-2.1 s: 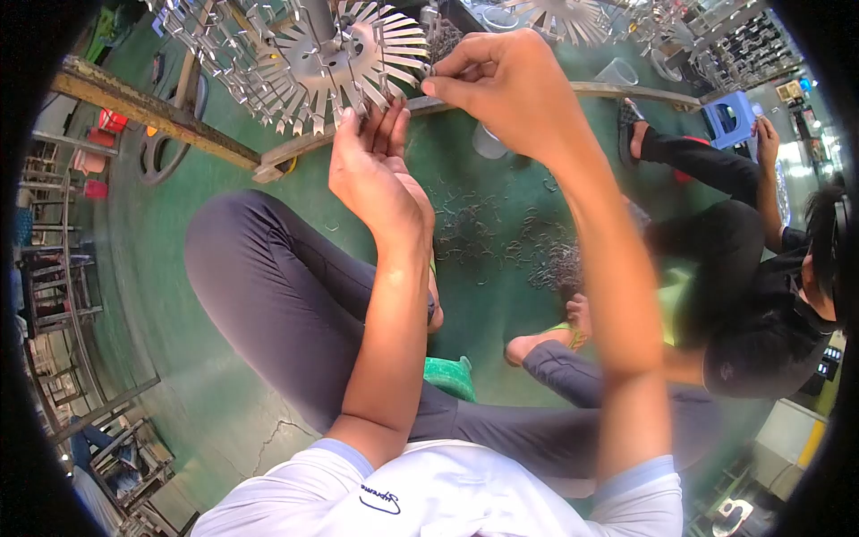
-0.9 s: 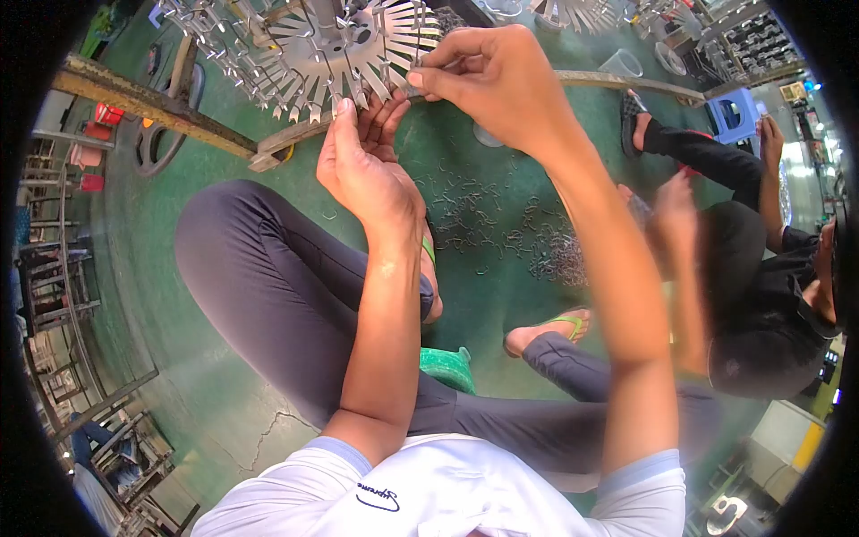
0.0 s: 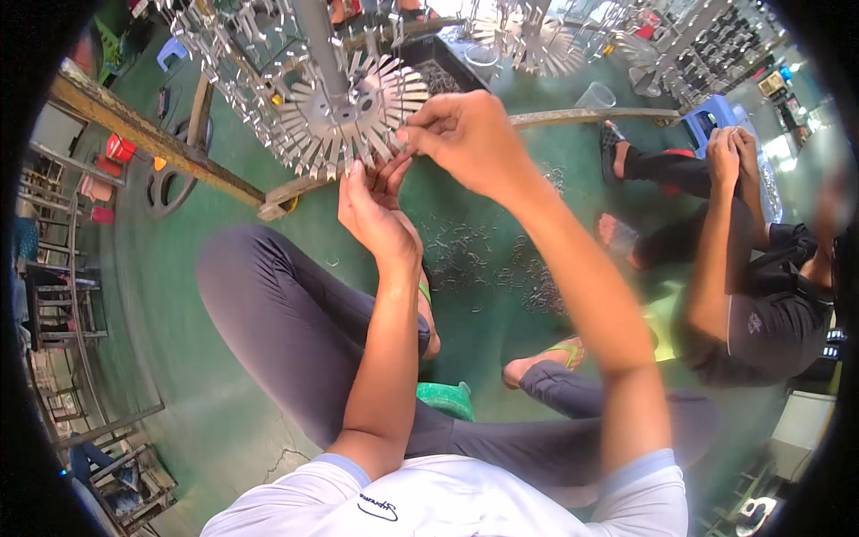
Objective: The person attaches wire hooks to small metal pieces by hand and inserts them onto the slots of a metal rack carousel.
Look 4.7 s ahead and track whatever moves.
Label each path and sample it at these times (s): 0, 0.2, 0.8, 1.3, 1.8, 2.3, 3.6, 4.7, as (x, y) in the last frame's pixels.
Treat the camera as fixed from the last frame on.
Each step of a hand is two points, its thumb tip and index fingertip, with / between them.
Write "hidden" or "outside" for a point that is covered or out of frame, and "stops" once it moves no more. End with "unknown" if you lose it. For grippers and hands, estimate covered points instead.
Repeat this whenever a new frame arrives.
small metal piece on a wire chain: hidden hidden hidden hidden (419, 122) (428, 148) (432, 142) (406, 130)
left hand: (351, 164)/(374, 150) (356, 166)/(376, 149) (354, 151)/(376, 153) (337, 149)/(360, 150) (282, 195)/(285, 195) (429, 155)/(411, 138) (426, 155)/(416, 135) (401, 142)/(397, 130)
right hand: (408, 137)/(410, 131) (411, 137)/(415, 133) (428, 98)/(440, 86) (415, 92)/(432, 80) (419, 136)/(428, 135) (432, 168)/(441, 167) (431, 164)/(445, 168) unknown

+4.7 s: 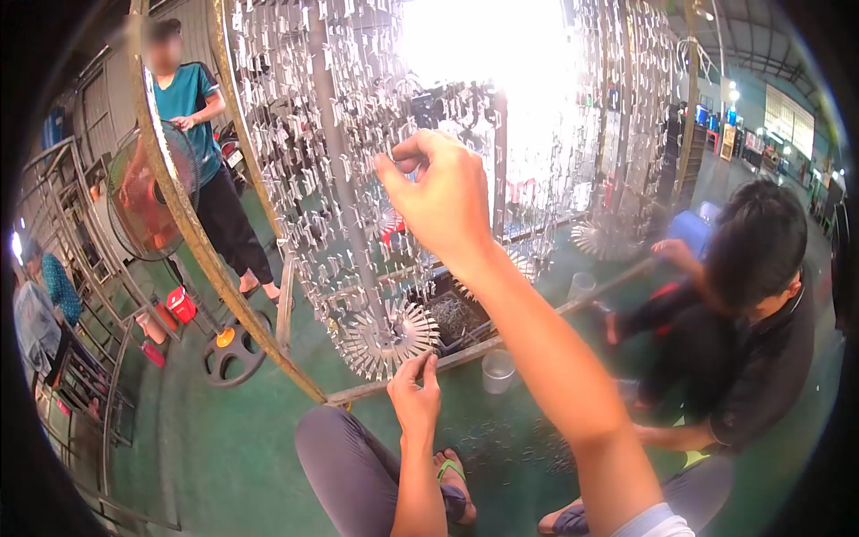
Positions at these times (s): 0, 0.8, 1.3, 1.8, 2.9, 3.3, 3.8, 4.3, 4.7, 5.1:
small wire hook: hidden hidden hidden hidden hidden hidden (453, 358) (446, 361) (430, 361) hidden
left hand: (432, 359)/(429, 352) (438, 363)/(433, 357) (438, 365)/(433, 360) (436, 356)/(432, 352) (450, 352)/(444, 347) (444, 354)/(437, 348) (445, 357)/(438, 350) (438, 360)/(432, 352) (428, 365)/(424, 364) (435, 371)/(430, 368)
right hand: (385, 162)/(401, 162) (358, 65)/(374, 64) (365, 59)/(386, 61) (514, 378)/(524, 371) (523, 447)/(525, 446) (501, 444)/(508, 443) (460, 366)/(460, 359) (449, 366)/(449, 358) (433, 359)/(432, 350) (435, 360)/(435, 353)

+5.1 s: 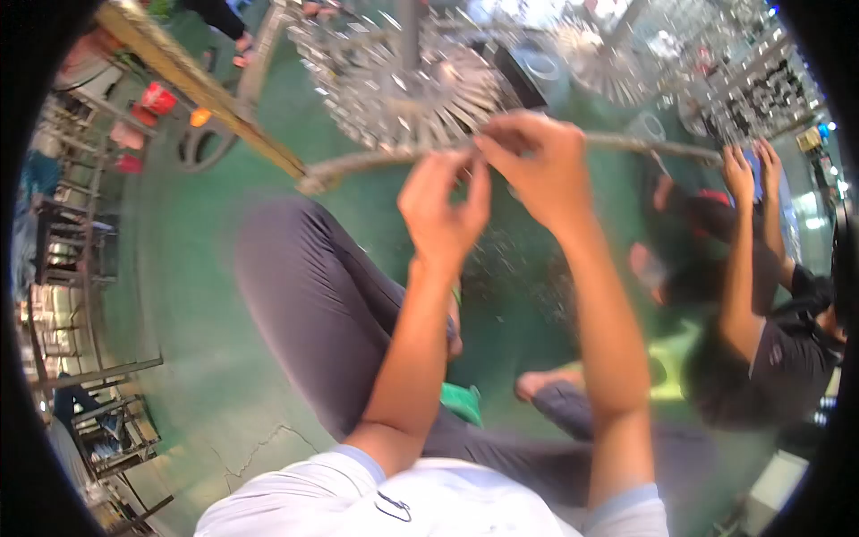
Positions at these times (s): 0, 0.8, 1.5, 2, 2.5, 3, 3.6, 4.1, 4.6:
small metal piece on a wire chain: (474, 142) (474, 133) (483, 124) (466, 111) (468, 121) (466, 123) hidden hidden hidden
left hand: (479, 161)/(474, 155) (480, 159)/(474, 163) (421, 154)/(451, 165) (410, 134)/(430, 135) (410, 134)/(434, 139) (415, 138)/(436, 141) (404, 156)/(447, 143) (416, 153)/(445, 138) (401, 157)/(431, 153)
right hand: (486, 142)/(488, 130) (484, 136)/(494, 127) (494, 136)/(505, 127) (477, 118)/(486, 110) (476, 130)/(483, 123) (474, 131)/(483, 127) (516, 95)/(538, 86) (475, 120)/(485, 108) (507, 91)/(530, 79)

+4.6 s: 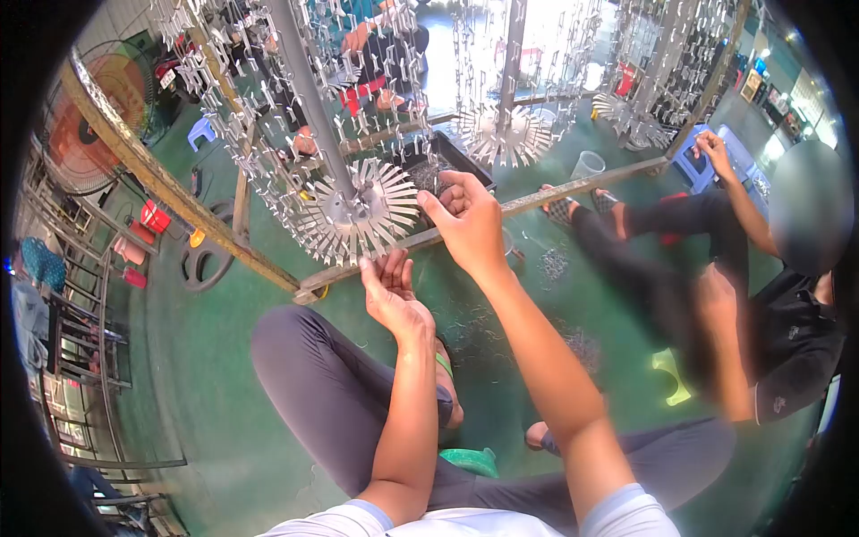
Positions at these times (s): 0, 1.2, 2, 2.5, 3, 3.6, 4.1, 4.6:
metal rack carousel with slotted disc: (356, 211) (373, 207) stops
small metal piece on a wire chain: hidden (476, 221) (476, 236) (461, 239) (482, 241) (483, 240) (473, 241) (467, 239)
left hand: (362, 264)/(384, 256) (451, 242)/(448, 237) (475, 237)/(465, 227) (463, 244)/(453, 239) (482, 252)/(472, 244) (483, 247)/(472, 240) (474, 249)/(463, 242) (472, 246)/(457, 242)
right hand: (423, 196)/(441, 179) (479, 230)/(480, 220) (487, 251)/(492, 247) (560, 250)/(559, 242) (686, 174)/(685, 167) (667, 152)/(665, 149) (676, 150)/(673, 160) (683, 256)/(683, 252)

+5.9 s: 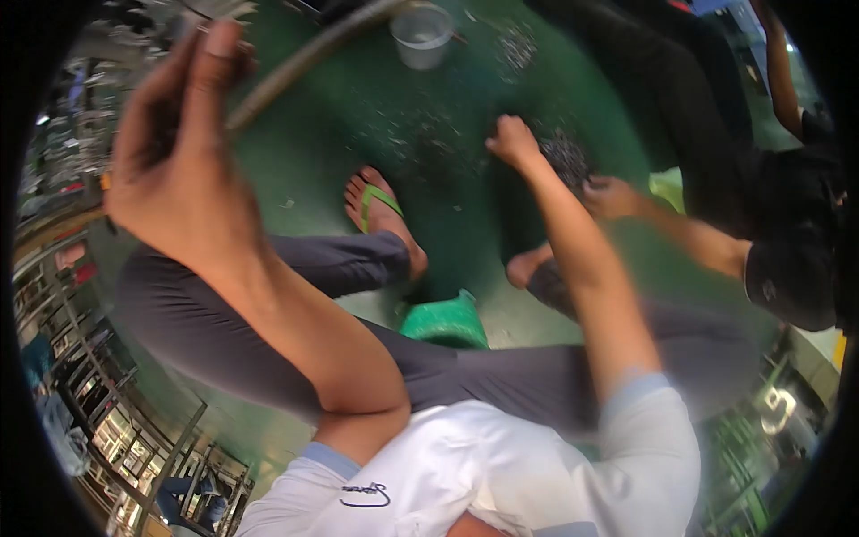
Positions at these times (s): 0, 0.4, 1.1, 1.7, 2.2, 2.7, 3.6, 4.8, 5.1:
small metal piece on a wire chain: (228, 20) (194, 63) (201, 81) (233, 42) (226, 24) (225, 24) (223, 25) (214, 43) (213, 44)
small wire hook: hidden (475, 92) (216, 85) (239, 53) (231, 34) hidden hidden hidden hidden
left hand: (225, 32)/(200, 32) (199, 70)/(184, 61) (193, 95)/(180, 82) (247, 74)/(231, 71) (239, 67)/(239, 68) (248, 58)/(246, 55) (227, 44)/(195, 33) (211, 48)/(185, 50) (214, 55)/(185, 52)
right hand: (490, 141)/(499, 130) (473, 103)/(484, 97) (242, 104)/(235, 79) (247, 44)/(242, 28) (241, 37)/(244, 18) outside (249, 39)/(261, 25) (389, 119)/(394, 113) (374, 143)/(381, 135)

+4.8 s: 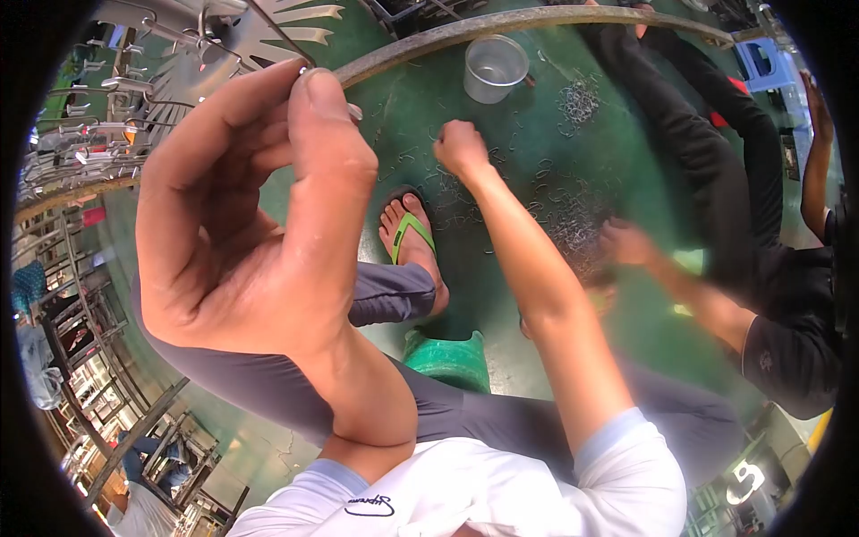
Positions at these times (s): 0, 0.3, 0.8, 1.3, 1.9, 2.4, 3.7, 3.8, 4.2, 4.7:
metal rack carousel with slotted disc: (221, 40) (221, 40) (221, 40) (221, 40) (221, 40) (221, 40) (188, 72) (187, 72) (202, 54) (197, 49)
small metal piece on a wire chain: (311, 70) (310, 70) (300, 101) (306, 87) (306, 41) (236, 57) (219, 87) (218, 85) hidden hidden
small wire hook: hidden hidden (443, 73) (334, 115) (312, 61) (234, 78) (218, 103) (215, 99) hidden hidden
left hand: (308, 78)/(265, 66) (310, 89)/(264, 68) (292, 116)/(253, 83) (294, 116)/(261, 88) (328, 90)/(312, 82) (280, 119)/(299, 120) (210, 146)/(249, 120) (211, 145)/(249, 118) (217, 141)/(260, 113) (221, 139)/(262, 115)
right hand: (442, 148)/(447, 143) (421, 168)/(429, 162) (435, 109)/(453, 99) (364, 154)/(360, 113) (324, 60)/(327, 37) (240, 80)/(275, 42) (228, 92)/(257, 76) (220, 99)/(259, 76) outside outside

